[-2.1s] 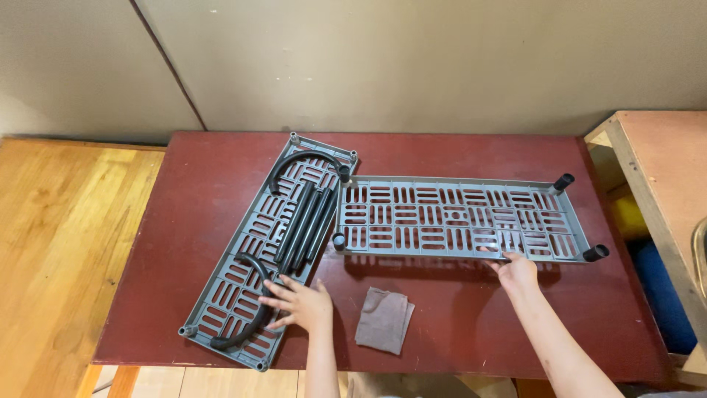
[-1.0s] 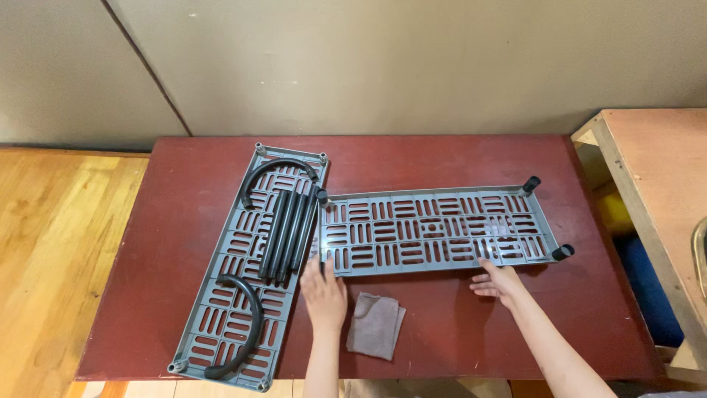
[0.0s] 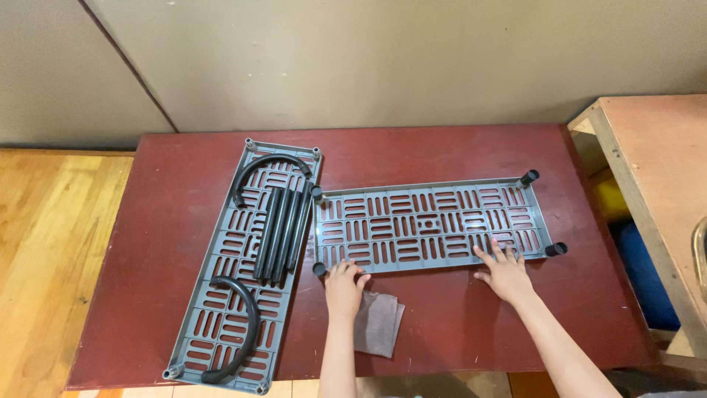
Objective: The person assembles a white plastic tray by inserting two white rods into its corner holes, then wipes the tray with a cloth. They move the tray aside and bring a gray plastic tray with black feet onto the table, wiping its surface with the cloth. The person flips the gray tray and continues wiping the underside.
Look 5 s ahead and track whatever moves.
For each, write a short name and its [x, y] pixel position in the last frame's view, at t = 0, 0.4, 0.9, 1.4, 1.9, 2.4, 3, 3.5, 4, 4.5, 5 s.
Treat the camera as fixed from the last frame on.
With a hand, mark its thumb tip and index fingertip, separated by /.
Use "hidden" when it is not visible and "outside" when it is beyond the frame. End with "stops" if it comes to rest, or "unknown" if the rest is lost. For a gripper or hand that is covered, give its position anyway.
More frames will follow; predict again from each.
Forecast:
gray slotted tray with black feet: [429, 226] [431, 225] [428, 223] [429, 226] [414, 229] [407, 229] stops
gray-brown cloth: [377, 324] [377, 324] [377, 324] [377, 324] [377, 324] [377, 324] [377, 324] [377, 324] [377, 324] [380, 333] [389, 304]
left hand: [368, 276]/[360, 273] [365, 274]/[360, 272] [344, 271]/[336, 259] [307, 273]/[296, 265] [286, 275]/[285, 256] [298, 264]/[299, 250] [358, 283]/[348, 252] [359, 289]/[348, 253] [362, 294]/[349, 255] [398, 333]/[393, 301] [392, 299]/[383, 286]
right hand: [476, 275]/[476, 247] [476, 267]/[479, 246] [474, 266]/[476, 245] [479, 266]/[472, 250] [464, 272]/[458, 256] [458, 275]/[453, 258] [457, 276]/[453, 260] [456, 277]/[451, 259] [456, 276]/[452, 260] [458, 276]/[454, 257] [451, 270]/[459, 243]

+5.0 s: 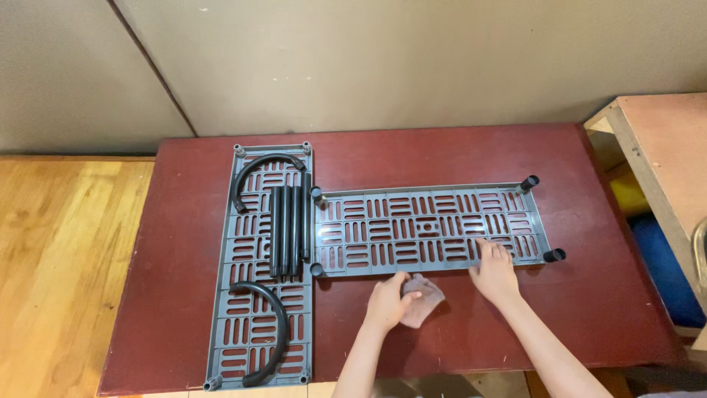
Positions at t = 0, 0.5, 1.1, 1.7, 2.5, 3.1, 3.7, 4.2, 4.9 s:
gray slotted tray with black feet: [426, 229] [427, 231] [434, 246] [437, 250] [443, 253] [444, 253] [446, 254] [448, 255] [437, 253]
gray-brown cloth: [419, 300] [473, 234] [484, 263] [451, 254] [441, 255] [416, 251] [460, 231] [442, 234] [450, 239]
left hand: [418, 296]/[408, 283] [399, 290]/[390, 268] [398, 298]/[390, 291] [395, 299]/[386, 294] [397, 305]/[364, 254] [396, 307]/[365, 256] [395, 307]/[366, 256] [394, 308]/[366, 257] [410, 303]/[375, 250]
right hand: [472, 266]/[479, 239] [475, 260]/[478, 244] [488, 270]/[491, 257] [450, 277]/[444, 248] [453, 281]/[435, 251] [424, 273]/[415, 244] [457, 245]/[467, 223] [461, 258]/[446, 228] [457, 269]/[444, 237]

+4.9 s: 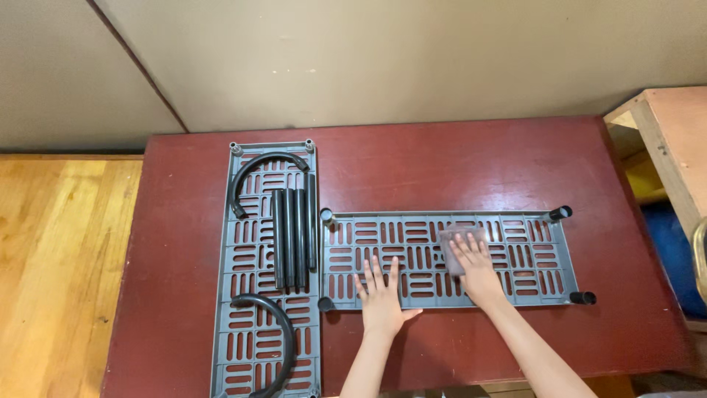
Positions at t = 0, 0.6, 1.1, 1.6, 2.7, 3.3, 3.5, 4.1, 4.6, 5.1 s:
gray-brown cloth: [463, 248] [474, 253] [505, 253] [531, 249] [524, 230] [527, 234] [498, 239] [501, 252] [523, 257] [520, 257]
left hand: [421, 313]/[383, 258] [438, 316]/[418, 260] [438, 313]/[418, 261] [438, 314]/[418, 261] stops
right hand: [467, 275]/[454, 242] [480, 277]/[465, 249] [505, 275]/[499, 245] [529, 265]/[534, 236] [533, 246]/[529, 225] [539, 250]/[533, 229] [501, 257]/[497, 227] [502, 272]/[493, 243] [517, 274]/[522, 247] [528, 275]/[524, 247]

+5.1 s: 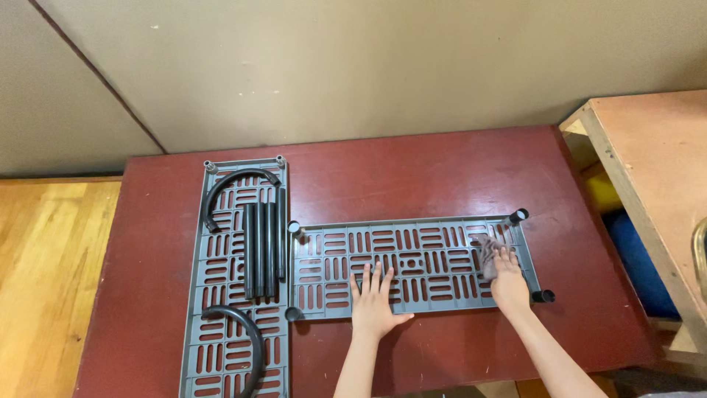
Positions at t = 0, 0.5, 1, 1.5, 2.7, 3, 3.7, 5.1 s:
gray-brown cloth: [492, 256] [430, 278] [396, 280] [386, 275] [412, 279] [355, 273] [347, 270] [359, 267]
left hand: [412, 319]/[388, 268] [423, 284]/[417, 265] [399, 293]/[411, 279] [394, 291]/[399, 276] [421, 297]/[426, 287] [359, 288]/[363, 278] [349, 288]/[354, 273] [358, 281]/[365, 264]
right hand: [500, 274]/[495, 247] [430, 283]/[431, 266] [432, 296]/[438, 258] [432, 296]/[439, 261] [445, 289]/[442, 263] stops

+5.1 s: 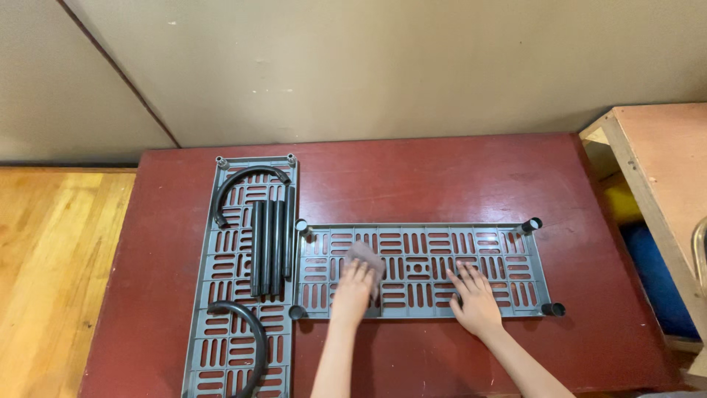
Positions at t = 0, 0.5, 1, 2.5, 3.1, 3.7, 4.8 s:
gray-brown cloth: [363, 270] [409, 275] [401, 276] [345, 274] [334, 273] [353, 275] [361, 274]
left hand: [362, 283]/[370, 267] [410, 286]/[420, 275] [400, 291]/[415, 276] [345, 286]/[353, 272] [336, 285]/[340, 269] [353, 289]/[362, 270] [366, 289]/[371, 277]

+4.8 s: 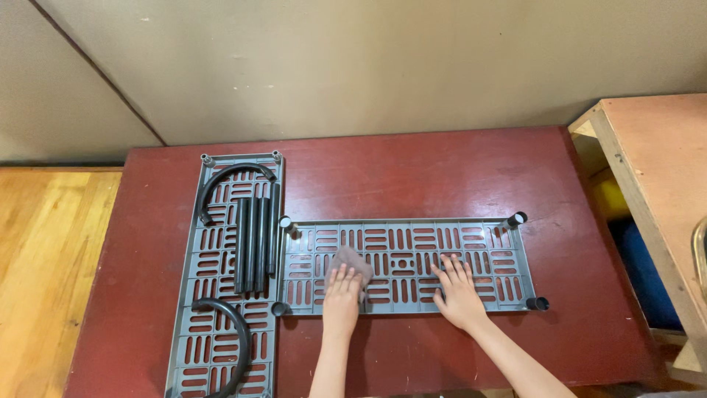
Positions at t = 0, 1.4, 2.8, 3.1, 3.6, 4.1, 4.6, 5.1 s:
gray-brown cloth: [349, 271] [361, 296] [438, 311] [405, 307] [353, 296] [364, 293] [352, 289] [380, 296]
left hand: [354, 286]/[359, 274] [366, 313]/[372, 302] [440, 333]/[456, 319] [405, 323]/[410, 319] [346, 299]/[349, 298] [367, 310]/[373, 286] [362, 305]/[364, 284] [364, 301]/[368, 282]
right hand: [437, 291]/[435, 265] [446, 283]/[451, 263] [458, 293]/[465, 268] [458, 294]/[467, 268] [458, 292]/[467, 267] [458, 292]/[467, 266] [459, 292]/[468, 267] [381, 306]/[378, 284]

